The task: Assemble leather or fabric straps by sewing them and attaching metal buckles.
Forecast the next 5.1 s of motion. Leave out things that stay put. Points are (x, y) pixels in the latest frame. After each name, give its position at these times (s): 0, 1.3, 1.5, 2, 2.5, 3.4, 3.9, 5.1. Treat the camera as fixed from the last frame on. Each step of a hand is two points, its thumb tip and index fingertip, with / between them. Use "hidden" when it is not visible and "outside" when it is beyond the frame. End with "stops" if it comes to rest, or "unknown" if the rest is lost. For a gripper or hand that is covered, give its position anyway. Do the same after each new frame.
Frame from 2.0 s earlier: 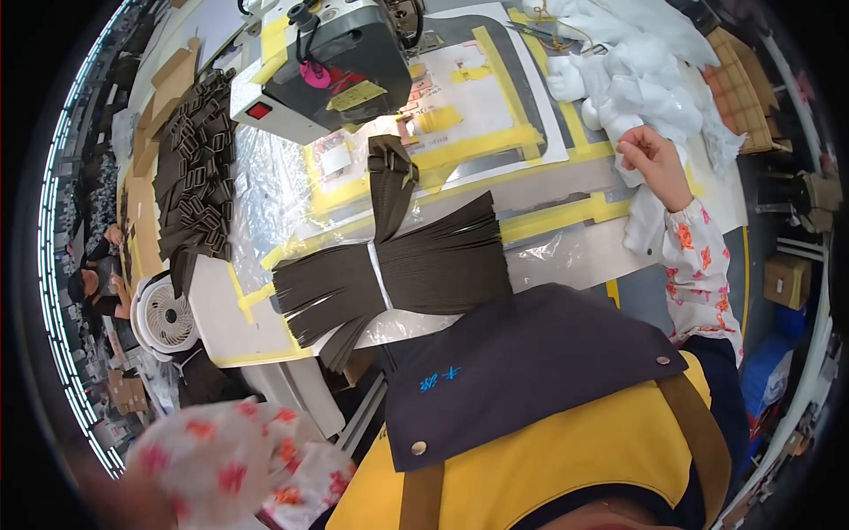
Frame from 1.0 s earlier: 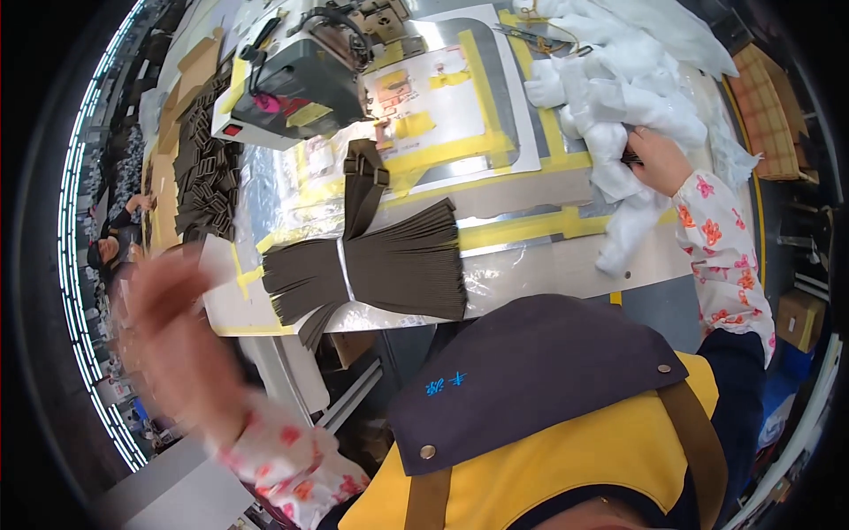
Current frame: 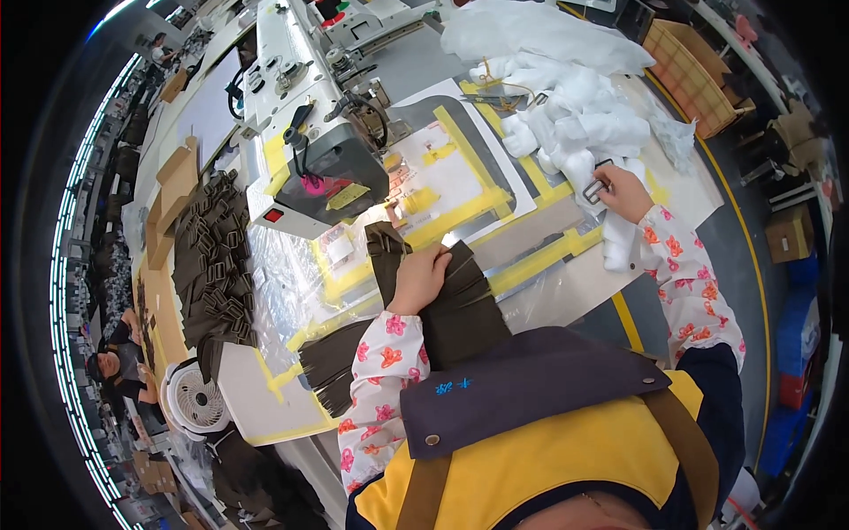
metal slider buckle: (594, 189) (447, 238) (446, 256) (435, 261) (410, 275) (392, 244) stops
left hand: (447, 257)/(443, 254) (415, 241)/(422, 251) (421, 240)/(425, 248) (429, 269)/(422, 264) (416, 284)/(407, 280) (399, 266)/(390, 251) (406, 265)/(398, 251) (399, 263)/(396, 255)
right hand: (598, 190)/(597, 177) (454, 233)/(453, 237) (449, 249)/(448, 250) (438, 257)/(430, 251) (423, 277)/(426, 275) (639, 373)/(633, 370) (705, 416)/(701, 417) (630, 386)/(626, 389)

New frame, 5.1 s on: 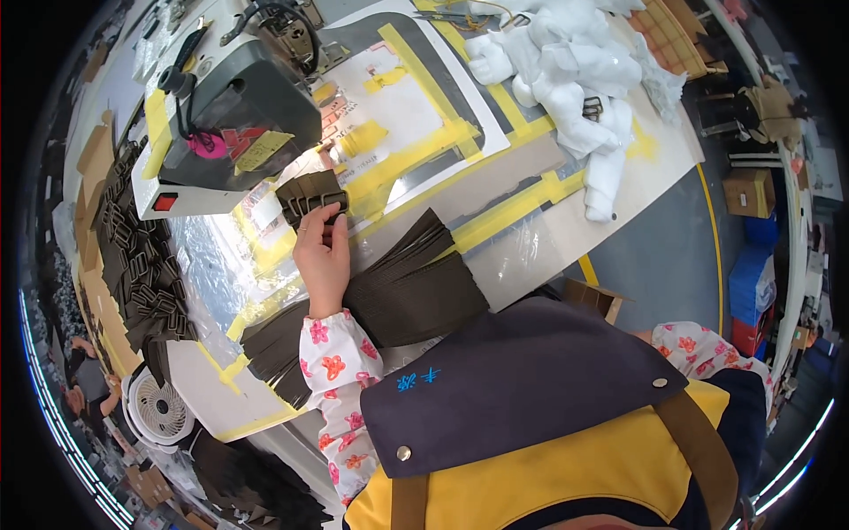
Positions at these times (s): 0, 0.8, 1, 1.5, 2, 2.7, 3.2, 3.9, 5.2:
tied bundle of dark olive straps: (361, 307) (370, 301) (379, 308) (377, 303) (375, 305) (368, 307) (373, 312) (374, 315) (366, 313)
metal slider buckle: (592, 107) (592, 107) (592, 107) (583, 104) (471, 181) (414, 171) (402, 194) (400, 189) (365, 248)
left hand: (342, 219)/(338, 209) (349, 232)/(339, 215) (388, 245)/(385, 236) (412, 237)/(409, 235) (386, 220)/(386, 211) (372, 221)/(372, 213) (370, 223)/(369, 214) (361, 223)/(362, 216) (356, 265)/(349, 267)
right hand: (606, 342)/(602, 344) (604, 325)/(601, 324) (618, 201)/(612, 204) (583, 106)/(580, 94) (493, 178)/(488, 179) (413, 176)/(403, 152) (403, 189)/(392, 181) (407, 183)/(399, 180) (374, 256)/(381, 250)

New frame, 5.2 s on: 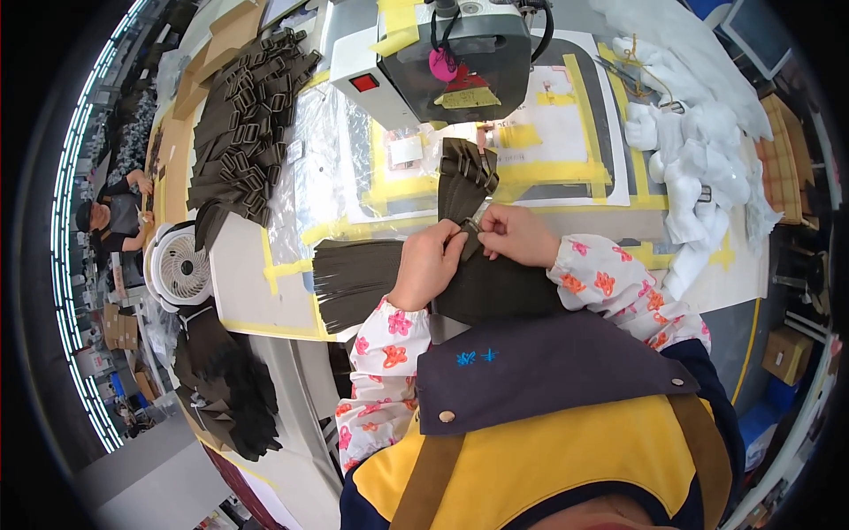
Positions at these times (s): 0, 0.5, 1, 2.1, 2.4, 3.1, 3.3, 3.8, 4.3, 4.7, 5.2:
metal slider buckle: (472, 228) (481, 211) (494, 195) (494, 195) (494, 195) (494, 195) hidden hidden hidden hidden hidden
metal slider buckle: (704, 193) (704, 193) (701, 188) (507, 222) (482, 220) (485, 236) (490, 196) (421, 186) (462, 185) (462, 185) hidden
metal slider buckle: (673, 107) (673, 107) (673, 107) (673, 107) (673, 107) (673, 107) (673, 107) (641, 89) (671, 99) (649, 159) (527, 188)
left hand: (463, 237)/(456, 235) (486, 215)/(482, 205) (522, 236)/(517, 232) (500, 221)/(496, 209) (476, 232)/(469, 234) (500, 245)/(493, 229) (496, 210)/(493, 197) (434, 207)/(422, 180) (516, 240)/(508, 238) (496, 209)/(494, 199) (480, 201)/(481, 195)
right hand: (480, 238)/(487, 236) (553, 205)/(558, 205) (695, 182)/(701, 187) (509, 211)/(505, 208) (490, 225)/(493, 225) (520, 226)/(520, 218) (616, 121)/(617, 115) (651, 106)/(648, 92) (673, 111)/(672, 103) (657, 168)/(660, 159) (536, 187)/(534, 184)

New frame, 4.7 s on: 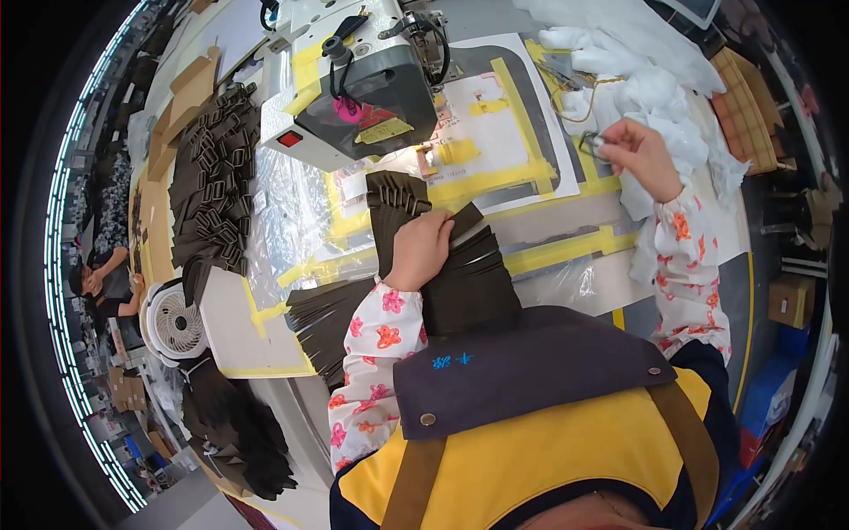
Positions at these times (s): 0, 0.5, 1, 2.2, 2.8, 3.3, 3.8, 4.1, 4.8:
tied bundle of dark olive straps: (418, 291) (406, 297) (392, 293) (408, 303) (409, 298) (415, 292) (393, 293) (381, 296) (345, 297)
metal slider buckle: (593, 143) (471, 198) (462, 218) (434, 242) (432, 221) (425, 219) hidden hidden hidden
white wrapping sheet of buckles: hidden hidden hidden hidden hidden hidden hidden (570, 44) (602, 61)
left hand: (450, 223)/(448, 214) (431, 218)/(432, 213) (448, 225)/(447, 211) (427, 241)/(419, 231) (436, 221)/(426, 222) (433, 214)/(424, 214) (413, 250)/(395, 228) (426, 324)/(383, 275) (368, 323)/(343, 266)
right hand: (602, 150)/(604, 141) (480, 195)/(479, 193) (459, 206)/(457, 211) (443, 243)/(439, 242) (461, 209)/(464, 204) (445, 213)/(447, 208) (590, 49)/(585, 39) (594, 45)/(585, 34) (644, 73)/(632, 59)

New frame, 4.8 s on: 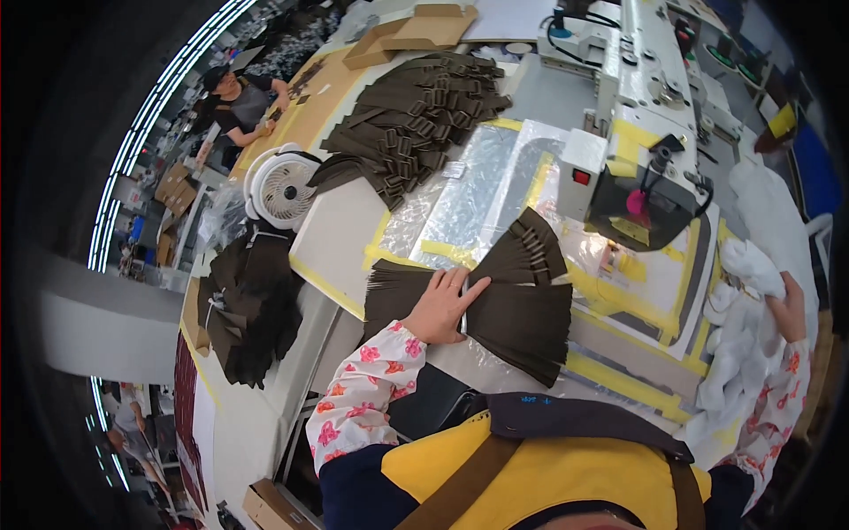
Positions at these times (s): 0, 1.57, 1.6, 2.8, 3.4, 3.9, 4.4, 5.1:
white wrapping sheet of buckles: (753, 268) (610, 357) (607, 357) (633, 343) (625, 326) (676, 304) (668, 307) (684, 325)
left hand: (464, 332)/(488, 276) (600, 378)/(605, 373) (595, 382)/(601, 374) (653, 275)/(653, 283) (598, 375)/(631, 365) (626, 352)/(647, 341) (604, 361)/(616, 353) (610, 362)/(625, 360)
right hand: (772, 297)/(771, 281) (636, 359)/(632, 341) (632, 358)/(628, 342) (624, 386)/(624, 361) (637, 325)/(655, 301) (708, 306)/(717, 302) (722, 312)/(728, 306) (750, 317)/(757, 313)

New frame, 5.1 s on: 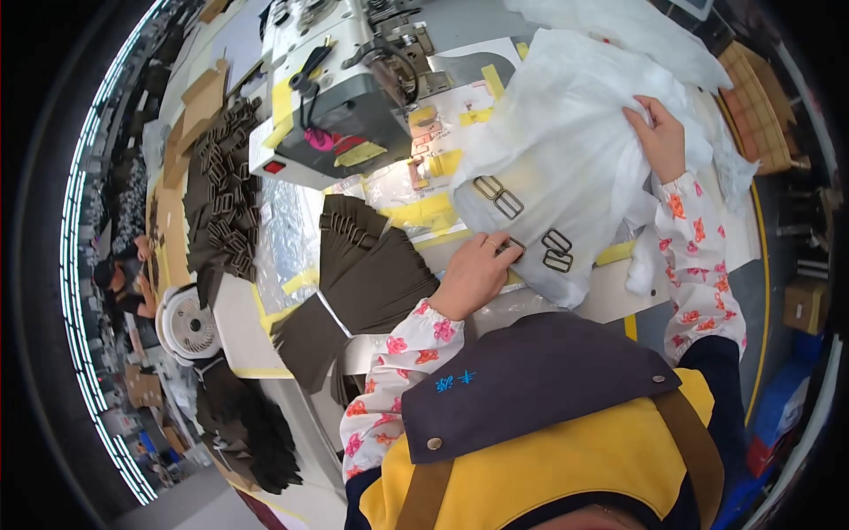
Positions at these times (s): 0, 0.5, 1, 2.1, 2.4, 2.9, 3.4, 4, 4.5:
white wrapping sheet of buckles: (557, 172) (574, 179) (586, 194) (565, 215) (569, 212) (572, 214) (533, 221) stops
metal slider buckle: hidden hidden hidden hidden hidden hidden hidden (524, 237) (441, 255)
left hand: (503, 265)/(516, 252) (505, 277)/(522, 252) (510, 280)/(535, 263) (498, 307)/(513, 294) (520, 280)/(530, 252) (481, 268)/(480, 230) (485, 318)/(492, 295) (392, 251)/(392, 245) (404, 262)/(407, 255)
right hand: (626, 109)/(633, 99) (653, 113)/(656, 106) (685, 99)/(689, 97) (677, 106)/(683, 103) (691, 115)/(696, 115) (691, 111)/(697, 108) (603, 199)/(602, 183) (532, 242)/(528, 233) (443, 249)/(443, 247)

